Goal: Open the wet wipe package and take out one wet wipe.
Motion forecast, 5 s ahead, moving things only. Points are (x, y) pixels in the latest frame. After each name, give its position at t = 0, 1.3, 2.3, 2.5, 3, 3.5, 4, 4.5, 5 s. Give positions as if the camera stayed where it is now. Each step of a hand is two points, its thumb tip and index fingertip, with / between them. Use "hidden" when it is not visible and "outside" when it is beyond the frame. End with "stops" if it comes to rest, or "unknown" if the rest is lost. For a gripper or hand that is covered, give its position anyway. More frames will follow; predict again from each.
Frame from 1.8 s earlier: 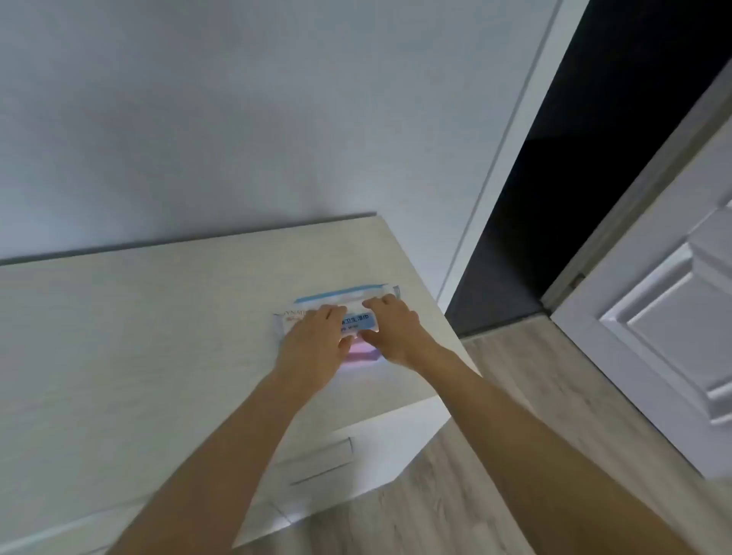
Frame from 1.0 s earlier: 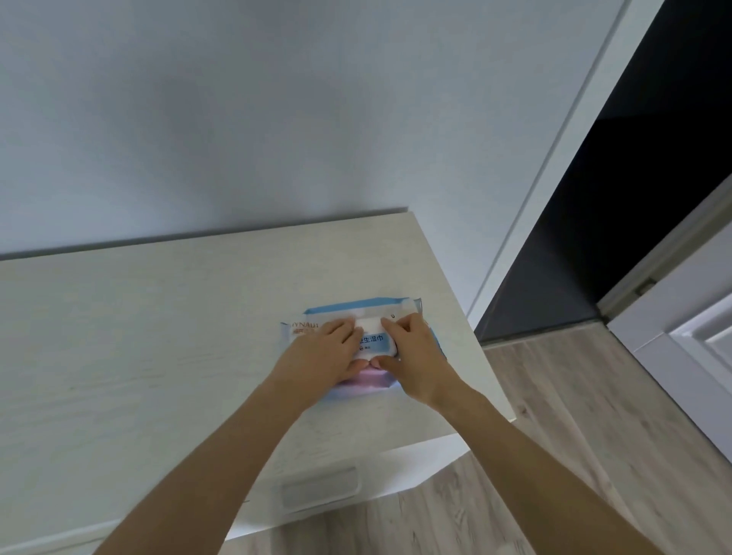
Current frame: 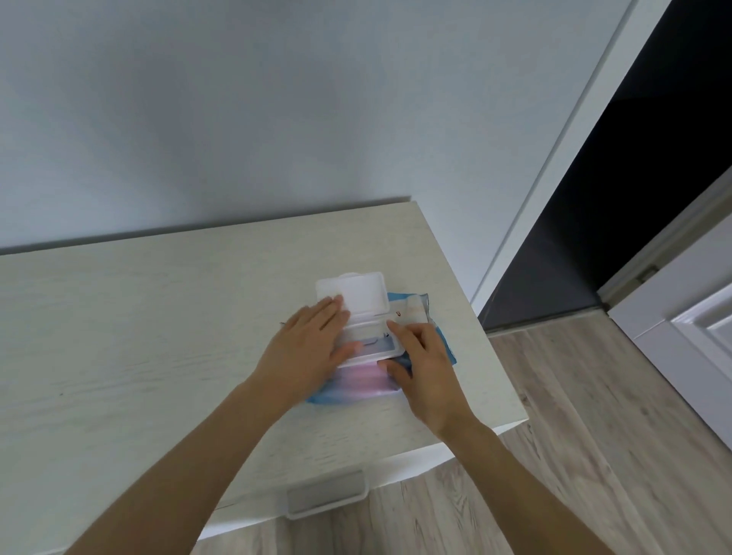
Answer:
white wet wipe: hidden hidden hidden (350, 347) (359, 335) (353, 309) (387, 310) (419, 299) (389, 312)
left hand: (370, 340)/(349, 300) (339, 324)/(337, 307) (335, 369)/(330, 353) (337, 364)/(331, 352) (342, 370)/(329, 341) (353, 342)/(334, 307) (382, 348)/(365, 337) (370, 320)/(363, 278) (386, 377)/(374, 359)
right hand: (383, 356)/(387, 319) (350, 323)/(345, 324) (354, 346)/(359, 338) (354, 332)/(360, 333) (359, 323)/(367, 311) (370, 269)/(379, 275) (407, 271)/(413, 274) (447, 259)/(449, 263) (404, 297)/(409, 301)

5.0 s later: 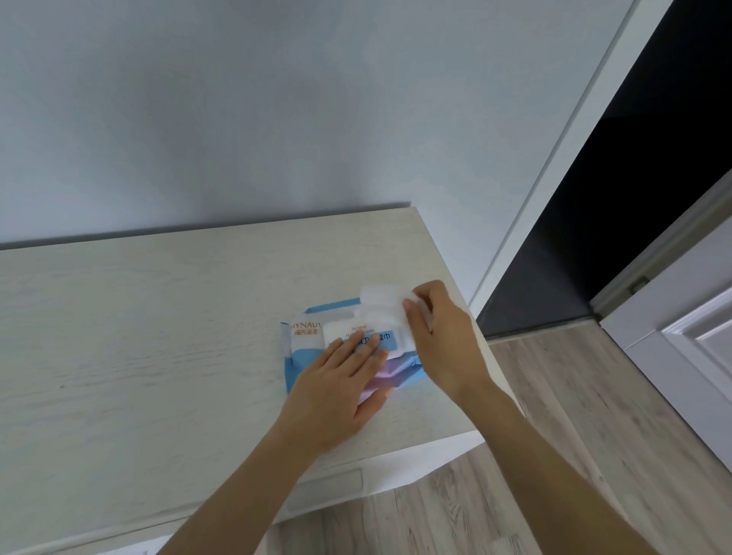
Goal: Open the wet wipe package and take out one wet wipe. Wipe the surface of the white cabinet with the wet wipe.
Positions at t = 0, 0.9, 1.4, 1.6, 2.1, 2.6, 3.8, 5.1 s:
white wet wipe: (391, 309) (363, 422) outside outside (324, 519) (332, 522) (370, 499) (348, 505)
left hand: (388, 373)/(374, 357) (349, 395)/(345, 365) outside outside/(294, 536) (308, 514)/(310, 494) (322, 514)/(316, 487) (347, 492)/(348, 484) (323, 512)/(327, 488)
right hand: (406, 295)/(411, 299) (369, 383)/(385, 395) outside (333, 548)/outside (347, 498)/(337, 480) (321, 523)/(319, 515) (364, 495)/(365, 470) (341, 503)/(345, 479)

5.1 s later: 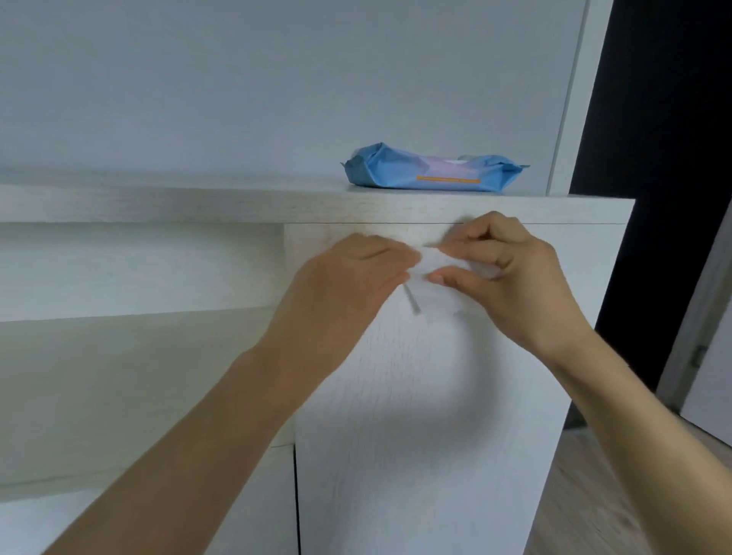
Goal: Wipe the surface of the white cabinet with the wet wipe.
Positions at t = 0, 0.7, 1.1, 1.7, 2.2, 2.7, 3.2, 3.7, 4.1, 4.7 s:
white wet wipe: (435, 281) (400, 280) (409, 279) (424, 275) (417, 278) (382, 278) (381, 280) (266, 326) outside outside
left hand: (403, 276)/(405, 253) (371, 266)/(361, 241) (383, 275)/(380, 236) (400, 266)/(397, 245) (380, 269)/(390, 246) (359, 267)/(361, 247) (365, 266)/(365, 253) (209, 312)/(224, 317) outside outside
right hand: (425, 275)/(428, 237) (399, 272)/(394, 243) (417, 270)/(408, 237) (440, 268)/(427, 241) (437, 270)/(425, 242) (399, 279)/(383, 248) (395, 269)/(384, 248) (289, 310)/(278, 291) outside outside

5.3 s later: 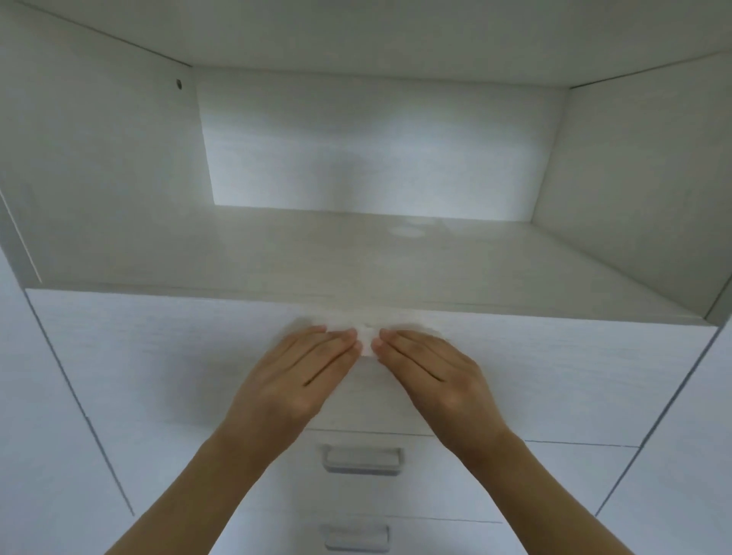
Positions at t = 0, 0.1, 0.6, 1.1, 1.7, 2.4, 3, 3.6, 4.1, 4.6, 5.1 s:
white wet wipe: (367, 343) (367, 341) (377, 337) (339, 336) (363, 342) (348, 344) (365, 365) (352, 450) (357, 466) (357, 463) (352, 462)
left hand: (331, 354)/(349, 339) (335, 353)/(352, 340) (351, 351)/(363, 342) (317, 350)/(330, 334) (357, 338)/(341, 335) (352, 342)/(333, 333) (352, 361)/(348, 355) (338, 461)/(334, 453) (362, 467)/(345, 462) (352, 465)/(339, 454) (344, 469)/(333, 455)
right hand: (392, 353)/(381, 335) (387, 350)/(378, 333) (401, 351)/(388, 335) (361, 351)/(349, 335) (378, 349)/(382, 336) (365, 345)/(368, 333) (393, 360)/(388, 348) (372, 460)/(371, 450) (373, 473)/(375, 459) (390, 477)/(382, 455) (377, 474)/(370, 460)

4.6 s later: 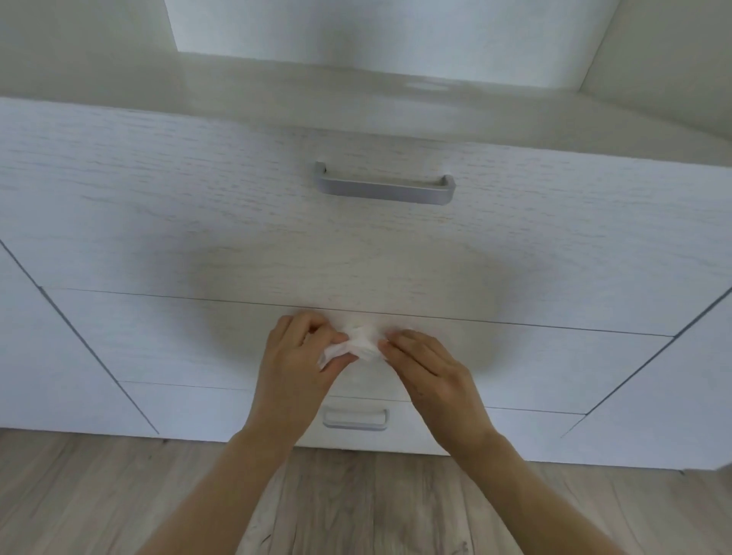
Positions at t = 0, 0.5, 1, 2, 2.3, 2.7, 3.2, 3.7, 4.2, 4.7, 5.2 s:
white wet wipe: (358, 346) (353, 344) (352, 359) (365, 381) (361, 420) (349, 434) (337, 436) (340, 432) (339, 431) (350, 432) (353, 432)
left hand: (353, 346)/(338, 337) (343, 351)/(331, 336) (340, 345)/(338, 335) (343, 388)/(342, 373) (341, 414)/(341, 402) (339, 423)/(336, 418) (332, 420)/(330, 416) (321, 424)/(326, 414) (322, 428)/(328, 418) (330, 436)/(330, 425) (335, 440)/(334, 431)
right hand: (394, 360)/(386, 338) (380, 356)/(372, 342) (368, 356)/(377, 345) (389, 388)/(389, 374) (379, 423)/(379, 414) (364, 433)/(369, 424) (351, 424)/(353, 423) (359, 430)/(363, 425) (355, 430)/(359, 426) (380, 436)/(372, 421) (373, 438)/(372, 428)

